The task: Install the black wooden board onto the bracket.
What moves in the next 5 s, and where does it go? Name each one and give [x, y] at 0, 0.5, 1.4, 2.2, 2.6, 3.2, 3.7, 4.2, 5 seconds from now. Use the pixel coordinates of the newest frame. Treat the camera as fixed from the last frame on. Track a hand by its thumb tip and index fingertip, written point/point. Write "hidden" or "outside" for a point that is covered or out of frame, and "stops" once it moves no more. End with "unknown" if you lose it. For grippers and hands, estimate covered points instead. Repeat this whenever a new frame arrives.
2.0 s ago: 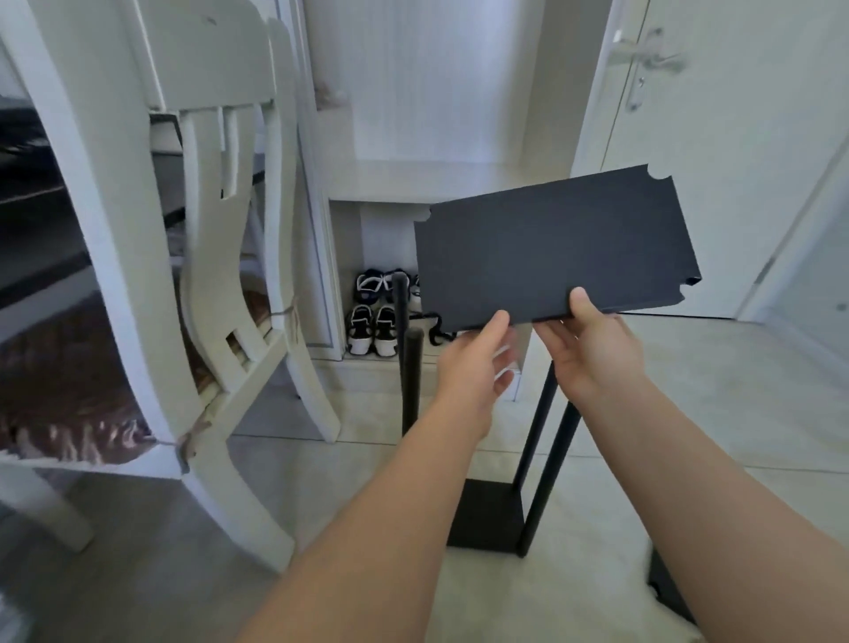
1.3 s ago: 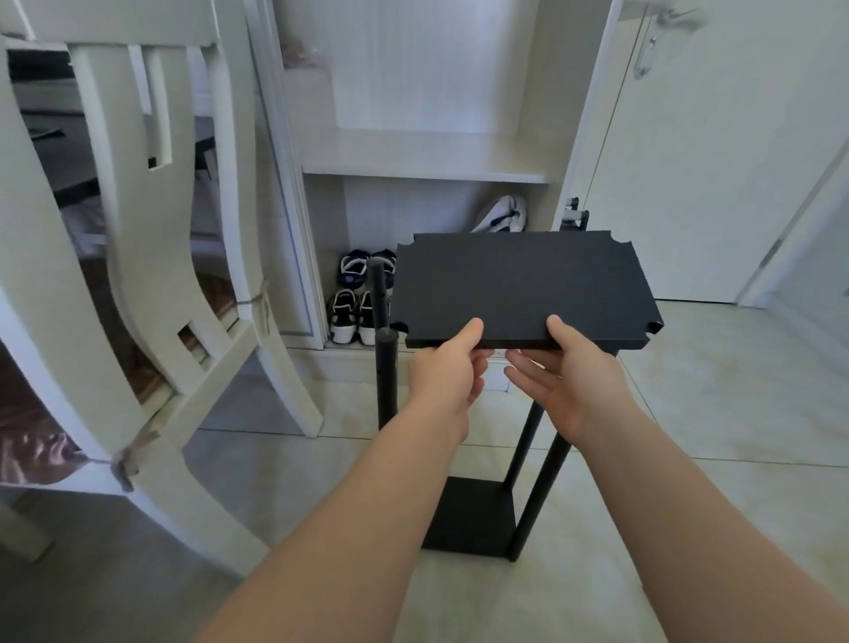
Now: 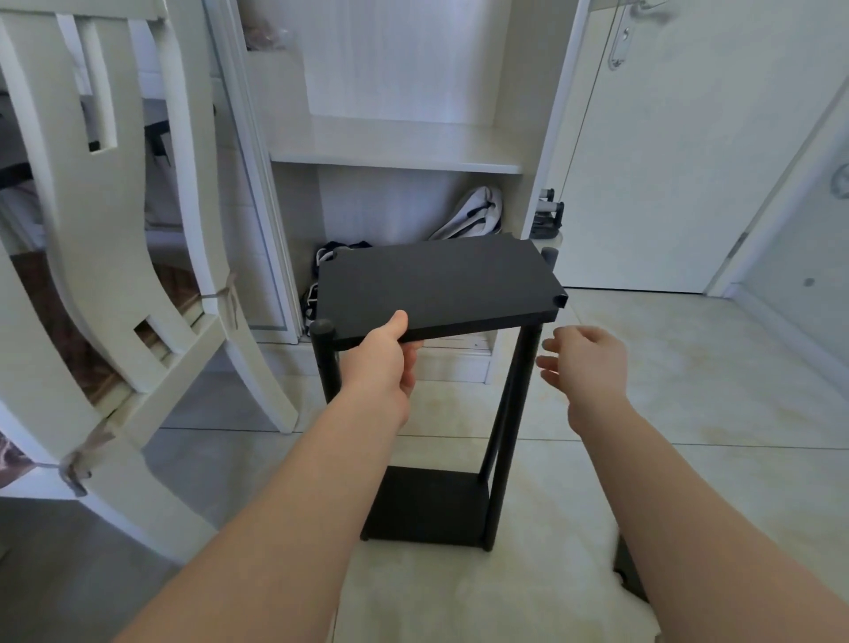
black notched shelf board: [436, 289] [446, 288] [453, 322] [457, 319] [450, 318] [449, 321] [453, 331] [448, 356] [439, 424]
left hand: [406, 317]/[407, 335] [412, 319]/[414, 335] [416, 339]/[412, 354] [424, 339]/[419, 352] [417, 340]/[414, 354] [420, 343]/[416, 357] [419, 355]/[415, 370] [416, 380]/[409, 400] [412, 455]/[406, 471]
right hand: [566, 340]/[551, 334] [535, 351]/[535, 342] [578, 368]/[572, 356] [579, 380]/[577, 372] [569, 378]/[574, 376] [534, 397]/[530, 411] [496, 354]/[493, 366] [485, 385]/[484, 392] [467, 456]/[469, 461]

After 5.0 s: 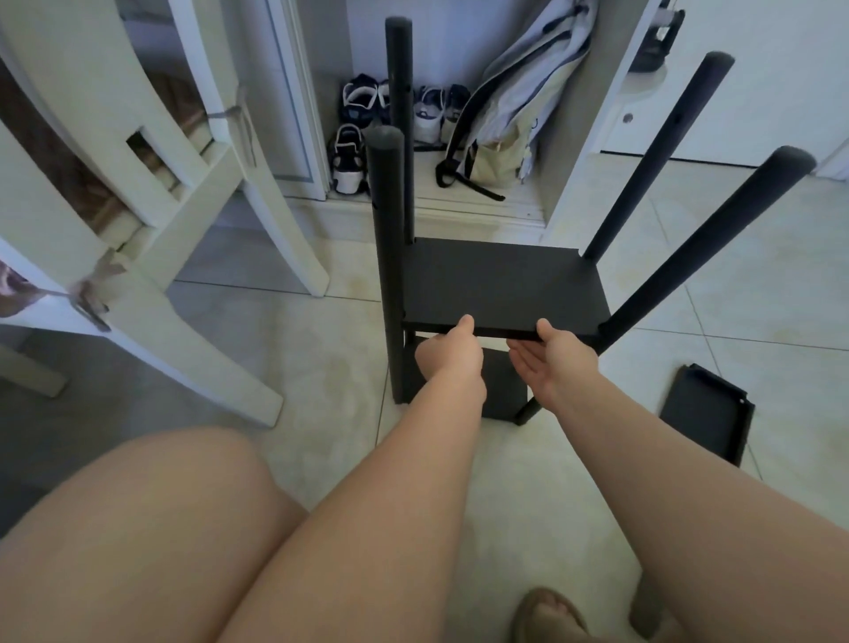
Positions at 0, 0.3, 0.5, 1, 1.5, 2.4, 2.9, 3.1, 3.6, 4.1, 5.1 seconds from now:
black notched shelf board: [501, 288] [500, 297] [501, 295] [502, 299] [490, 294] [473, 305] [502, 322] [503, 318] [503, 293] [503, 321] [494, 329]
black four-post rack frame: [497, 285] [497, 285] [497, 285] [500, 292] [491, 285] [470, 316] [490, 331] [492, 326] [487, 308] [489, 326] [485, 337]
left hand: [467, 320]/[458, 337] [466, 328]/[459, 344] [437, 330]/[427, 363] [429, 296]/[408, 292] [406, 285]/[400, 289] [467, 246]/[460, 217] [531, 284]/[502, 238] [552, 264]/[501, 237] [516, 274]/[504, 287] [516, 311]/[505, 319] [501, 328]/[493, 333]
right hand: [532, 325]/[530, 332] [528, 335]/[527, 338] [527, 335]/[528, 338] [530, 337]/[528, 342] [523, 333]/[514, 340] [596, 272]/[587, 211] [604, 261]/[610, 253] [603, 271]/[609, 262] [587, 314]/[594, 305] [584, 349]/[593, 342] [574, 366]/[588, 368]

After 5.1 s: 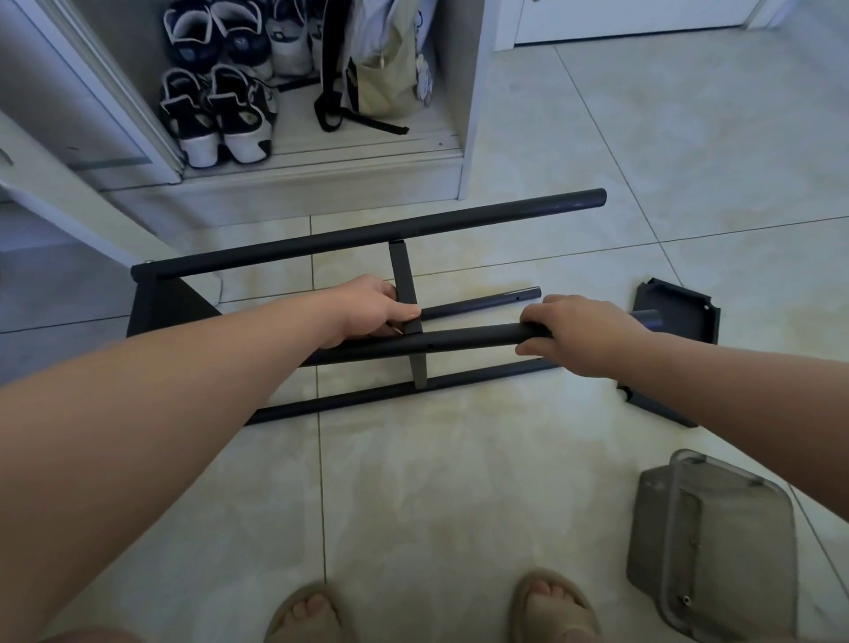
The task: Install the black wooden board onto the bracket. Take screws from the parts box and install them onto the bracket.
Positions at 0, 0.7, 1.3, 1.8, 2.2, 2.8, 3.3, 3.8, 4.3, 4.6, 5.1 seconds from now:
black four-post rack frame: [402, 327] [402, 328] [401, 322] [403, 319] [405, 313] [406, 315] [406, 313] [400, 313] [398, 305] stops
translucent gray plastic parts box: [715, 546] [715, 546] [715, 546] [715, 546] [715, 546] [715, 546] [715, 546] [715, 546] [715, 546] [715, 546] [738, 552]
left hand: [418, 312]/[412, 318] [418, 309]/[413, 315] [421, 298]/[410, 312] [423, 296]/[410, 310] [422, 296]/[417, 304] [429, 297]/[422, 305] [427, 288]/[415, 306] [436, 305]/[410, 281] [641, 435]/[626, 408] [664, 462]/[649, 436] [689, 454]/[687, 452]
right hand: [515, 342]/[533, 339] [510, 332]/[520, 326] [512, 317]/[517, 306] [514, 311]/[514, 311] [514, 309]/[513, 309] [516, 310]/[513, 312] [515, 305]/[513, 309] [557, 348]/[548, 285] [781, 459]/[764, 405] [719, 493]/[703, 465] [706, 506]/[694, 471]

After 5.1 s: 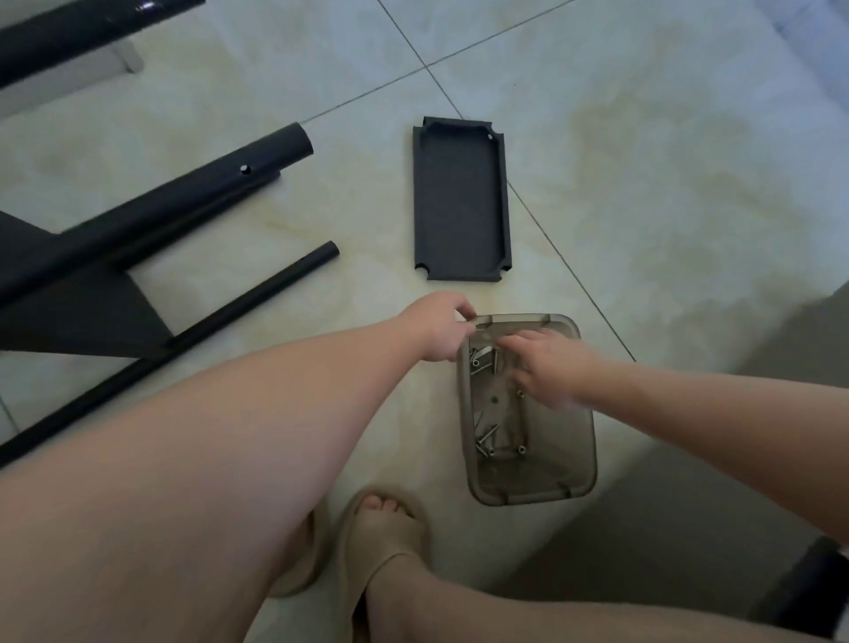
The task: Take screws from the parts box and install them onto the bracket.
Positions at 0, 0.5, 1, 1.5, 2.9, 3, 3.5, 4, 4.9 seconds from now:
black notched shelf board: [66, 305] [66, 305] [66, 305] [66, 305] [66, 305] [66, 305] [66, 305] [7, 267] [1, 269]
black four-post rack frame: [93, 259] [93, 259] [93, 259] [93, 259] [93, 259] [93, 259] [93, 259] [70, 280] [50, 289]
translucent gray plastic parts box: [527, 410] [488, 333] [475, 304] [485, 304] [453, 353] stops
left hand: [472, 323]/[474, 319] [394, 347]/[408, 350] [397, 330]/[393, 338] [414, 338]/[394, 349] outside outside outside outside outside
right hand: [505, 367]/[495, 332] [477, 335]/[461, 303] [454, 325]/[452, 311] [471, 314]/[466, 317] outside outside outside outside outside

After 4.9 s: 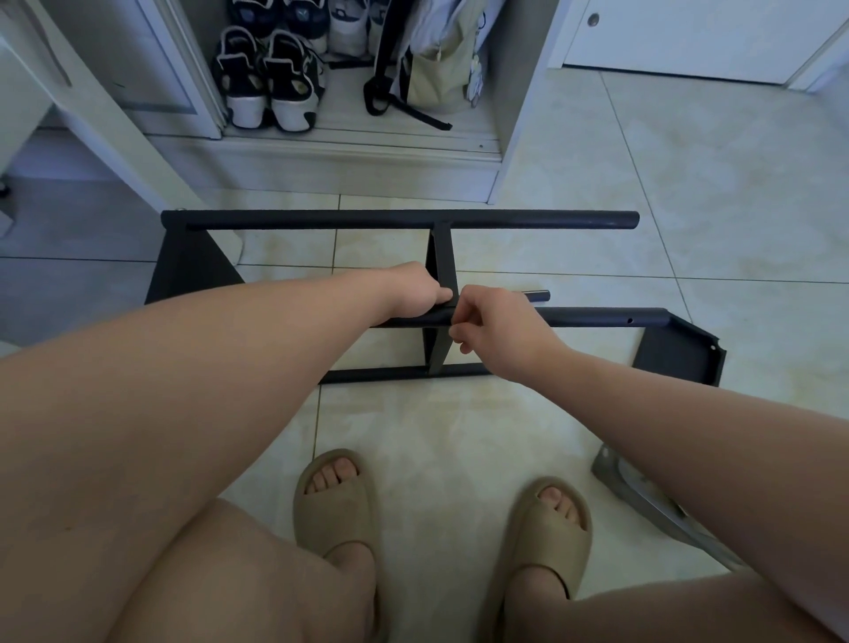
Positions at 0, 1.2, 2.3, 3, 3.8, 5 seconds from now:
black notched shelf board: [440, 294] [441, 294] [442, 294] [443, 295] [438, 276] [438, 276]
black four-post rack frame: [418, 306] [417, 306] [418, 308] [420, 306] [405, 295] [405, 295]
translucent gray plastic parts box: [663, 506] [663, 506] [663, 506] [663, 506] [663, 506] [698, 503]
left hand: [446, 292]/[424, 309] [445, 291]/[424, 309] [447, 289]/[433, 306] [442, 284]/[429, 285] [662, 429]/[656, 400] [630, 468]/[633, 459]
right hand: [460, 326]/[462, 331] [461, 323]/[462, 327] [466, 323]/[462, 325] [459, 330]/[469, 322] [711, 503]/[707, 434] [660, 489]/[655, 481]

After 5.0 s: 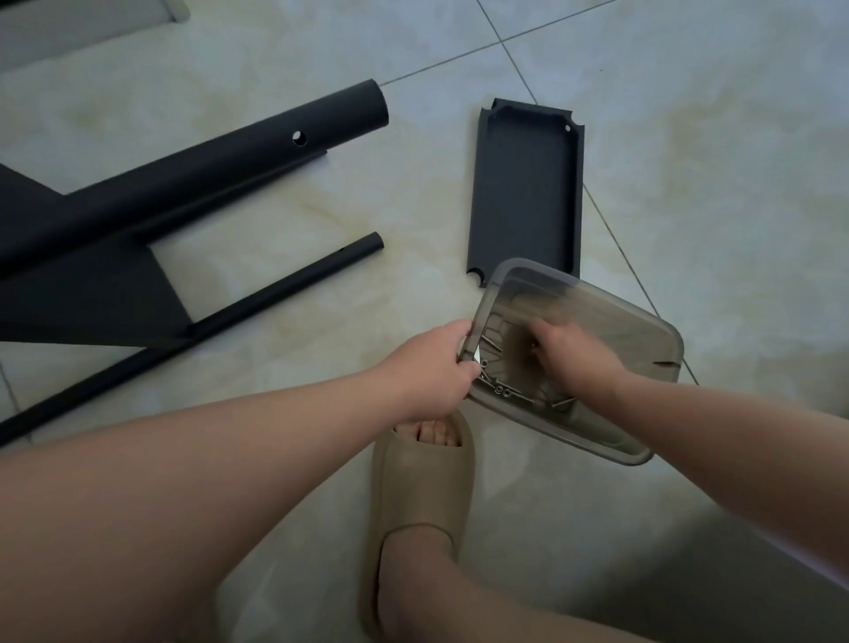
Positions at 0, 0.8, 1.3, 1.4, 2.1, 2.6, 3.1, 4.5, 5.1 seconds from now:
black notched shelf board: [86, 272] [86, 272] [86, 272] [86, 272] [74, 234] [111, 264] [208, 309] [215, 302] [219, 302]
black four-post rack frame: [119, 219] [119, 219] [119, 219] [119, 219] [144, 252] [162, 278] [232, 315] stops
translucent gray plastic parts box: [570, 361] [565, 384] stops
silver screw: outside outside outside outside outside outside [66, 499] [39, 497] [40, 499]
left hand: [475, 358]/[482, 340] [423, 260]/[441, 302] outside outside outside outside [41, 358]/[48, 437] [41, 373]/[77, 425] [21, 378]/[87, 353]
right hand: [539, 345]/[534, 336] [547, 297]/[547, 297] unknown

